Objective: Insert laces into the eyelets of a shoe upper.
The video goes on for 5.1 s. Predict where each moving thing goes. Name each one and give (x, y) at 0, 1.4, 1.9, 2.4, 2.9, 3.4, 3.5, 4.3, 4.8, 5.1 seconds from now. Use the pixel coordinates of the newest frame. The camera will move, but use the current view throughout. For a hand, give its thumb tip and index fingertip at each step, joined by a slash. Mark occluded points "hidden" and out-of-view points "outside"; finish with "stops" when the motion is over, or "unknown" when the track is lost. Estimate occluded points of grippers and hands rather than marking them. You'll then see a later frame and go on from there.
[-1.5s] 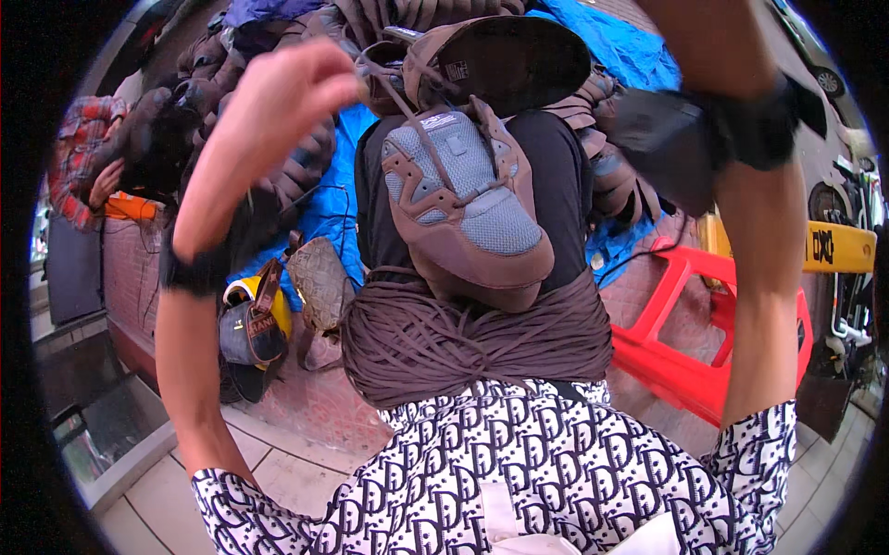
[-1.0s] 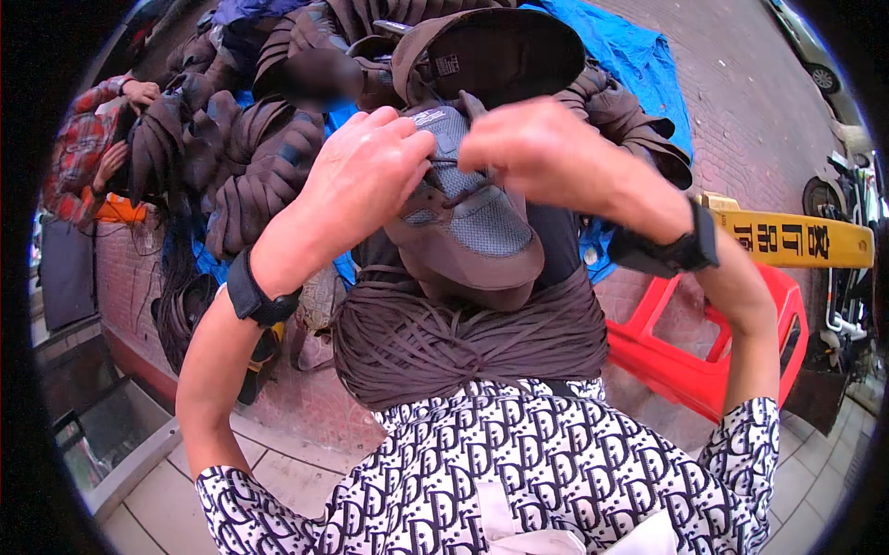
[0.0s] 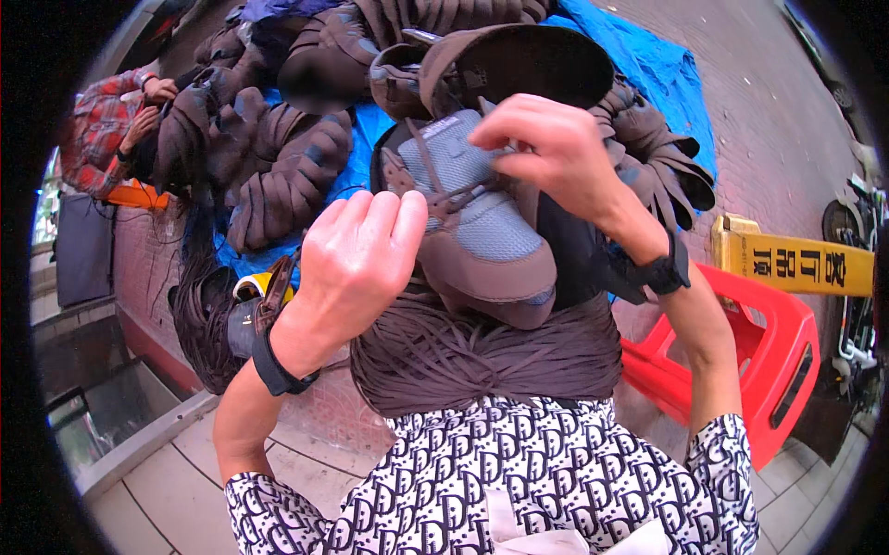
brown and blue mesh shoe upper: (469, 215) (475, 218) (480, 198) (458, 222) (455, 245) (457, 226) (465, 234) (523, 242) (484, 237) (498, 243)
brown shoelace: (444, 203) (460, 214) (474, 187) (466, 215) (473, 256) (465, 234) (469, 246) (474, 241) (478, 238) (490, 241)
left hand: (399, 227)/(407, 206) (379, 250)/(383, 235) (343, 237)/(349, 226) (308, 300)/(314, 289) (333, 311)/(341, 301) (349, 226)/(358, 231) (365, 221)/(378, 226) (487, 171)/(491, 164) (380, 146)/(387, 153) (307, 196)/(310, 190)
right hand: (496, 157)/(479, 137) (410, 132)/(396, 129) (621, 56)/(594, 48) (662, 132)/(648, 120) (631, 198)/(619, 189) (509, 132)/(496, 113) (466, 141)/(459, 129) (569, 154)/(578, 152) (545, 142)/(546, 129) (564, 146)/(557, 135)

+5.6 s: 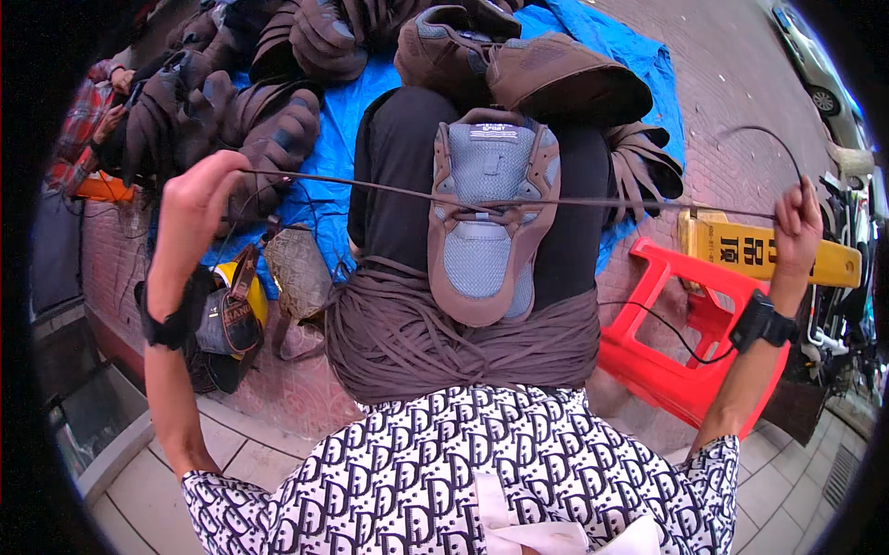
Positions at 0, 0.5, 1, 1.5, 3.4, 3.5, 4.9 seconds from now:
left hand: (232, 172)/(237, 164) (243, 209)/(246, 201) (167, 140)/(184, 114) (106, 220)/(111, 216) (442, 206)/(430, 212) (442, 205)/(431, 213) (494, 183)/(498, 178)
right hand: (809, 192)/(801, 172) (777, 228)/(773, 216) (836, 239)/(834, 227) (804, 234)/(802, 221) (518, 232)/(524, 223) (519, 225)/(525, 217) (509, 200)/(514, 199)

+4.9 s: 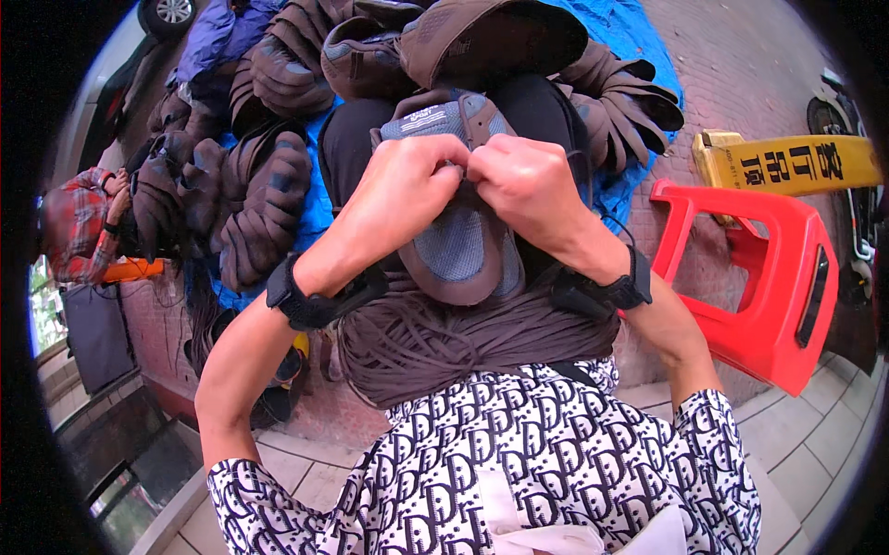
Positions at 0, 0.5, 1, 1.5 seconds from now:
brown shoelace: (465, 187) (459, 206) (444, 219) (432, 191)
left hand: (455, 169)/(461, 162) (460, 192)/(446, 200) (403, 261)/(413, 256) (262, 263)/(270, 221)
right hand: (476, 181)/(482, 178) (476, 185)/(466, 142) (454, 184)/(435, 161) (536, 132)/(552, 141)

